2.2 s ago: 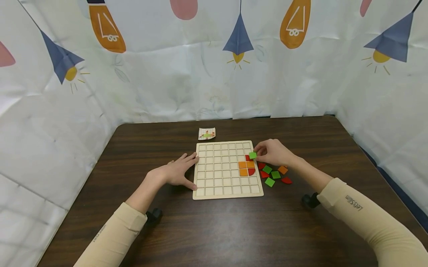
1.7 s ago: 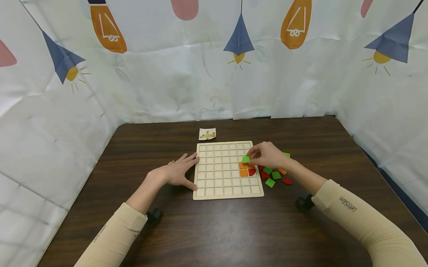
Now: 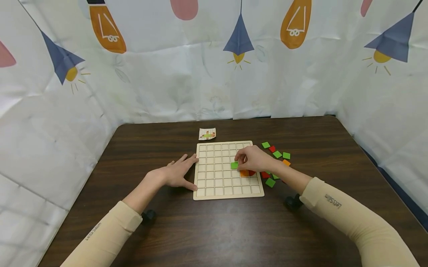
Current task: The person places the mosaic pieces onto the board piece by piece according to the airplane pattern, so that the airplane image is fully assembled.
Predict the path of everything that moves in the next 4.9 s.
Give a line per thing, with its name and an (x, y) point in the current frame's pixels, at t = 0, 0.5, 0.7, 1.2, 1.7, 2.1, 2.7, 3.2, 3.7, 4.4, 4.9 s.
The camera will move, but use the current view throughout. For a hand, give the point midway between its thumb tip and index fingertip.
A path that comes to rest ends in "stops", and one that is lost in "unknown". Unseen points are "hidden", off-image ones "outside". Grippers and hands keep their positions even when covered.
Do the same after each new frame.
green square tile: (265, 145) (265, 145) (265, 145) (265, 145) (265, 145) (266, 145) (266, 145) (265, 144) (261, 146) (251, 159) (245, 167)
right hand: (231, 167) (246, 157) (252, 152) (261, 147) (261, 144) (260, 146) (261, 146) (260, 146) (257, 148) (246, 162) (239, 170)

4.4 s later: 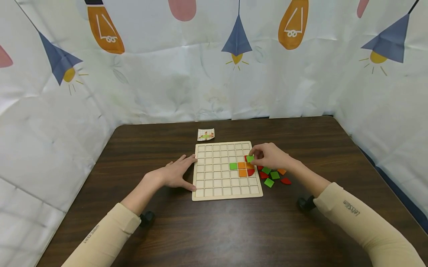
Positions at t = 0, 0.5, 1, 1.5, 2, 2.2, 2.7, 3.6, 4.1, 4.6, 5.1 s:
green square tile: (249, 159) (243, 167) (237, 172) stops
right hand: (245, 162) (238, 170) (231, 175) (228, 177) (231, 174) (236, 171) (250, 164) (272, 155) stops

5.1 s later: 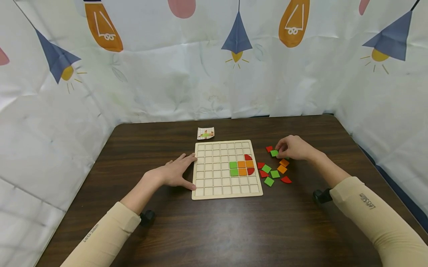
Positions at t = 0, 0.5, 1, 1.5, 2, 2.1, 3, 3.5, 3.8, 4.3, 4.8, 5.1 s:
green square tile: (274, 153) (268, 151) (258, 153) (246, 159) (238, 162) (236, 162) (226, 165) stops
right hand: (272, 155) (266, 153) (254, 154) (243, 161) (233, 164) (231, 164) (221, 167) (220, 168) (223, 169) (235, 168) (249, 167) (257, 166)

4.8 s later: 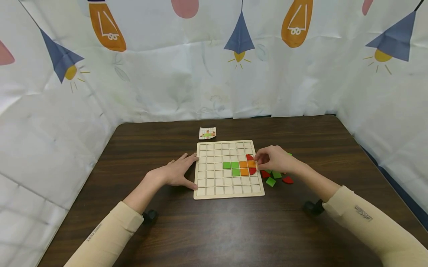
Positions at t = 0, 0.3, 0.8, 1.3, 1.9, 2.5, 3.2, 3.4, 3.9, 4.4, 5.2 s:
green square tile: (268, 169) (268, 169) (268, 169) (269, 161) (269, 160) (259, 157) (239, 167) (236, 169) (232, 172) (229, 171) (228, 172)
right hand: (251, 167) (259, 166) (264, 168) (267, 162) (266, 163) (256, 160) (235, 169) (232, 172) (228, 174) (225, 175) (234, 168)

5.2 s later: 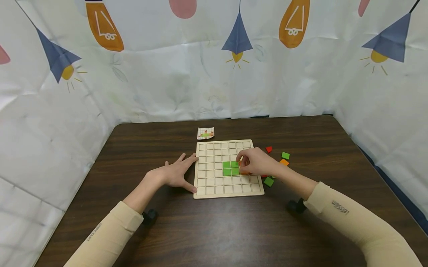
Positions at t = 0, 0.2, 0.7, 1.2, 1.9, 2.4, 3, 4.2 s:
green square tile: (275, 174) (275, 174) (275, 174) (275, 174) (274, 174) (274, 174) (269, 170) (246, 163)
right hand: (232, 168) (238, 166) (253, 163) (263, 171) (271, 177) (271, 176) (265, 172) (240, 165)

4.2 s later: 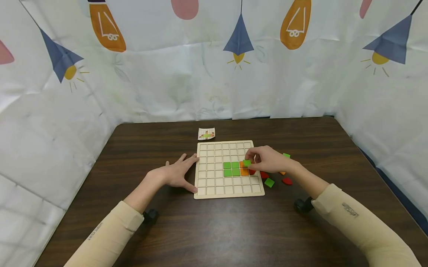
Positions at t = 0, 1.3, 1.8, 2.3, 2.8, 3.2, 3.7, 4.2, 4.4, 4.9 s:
green square tile: (247, 163) (229, 162) (223, 164) (219, 165) stops
right hand: (241, 166) (223, 165) (216, 167) (212, 167) (212, 167) (222, 168) (246, 170) (266, 162) (272, 159) (282, 157)

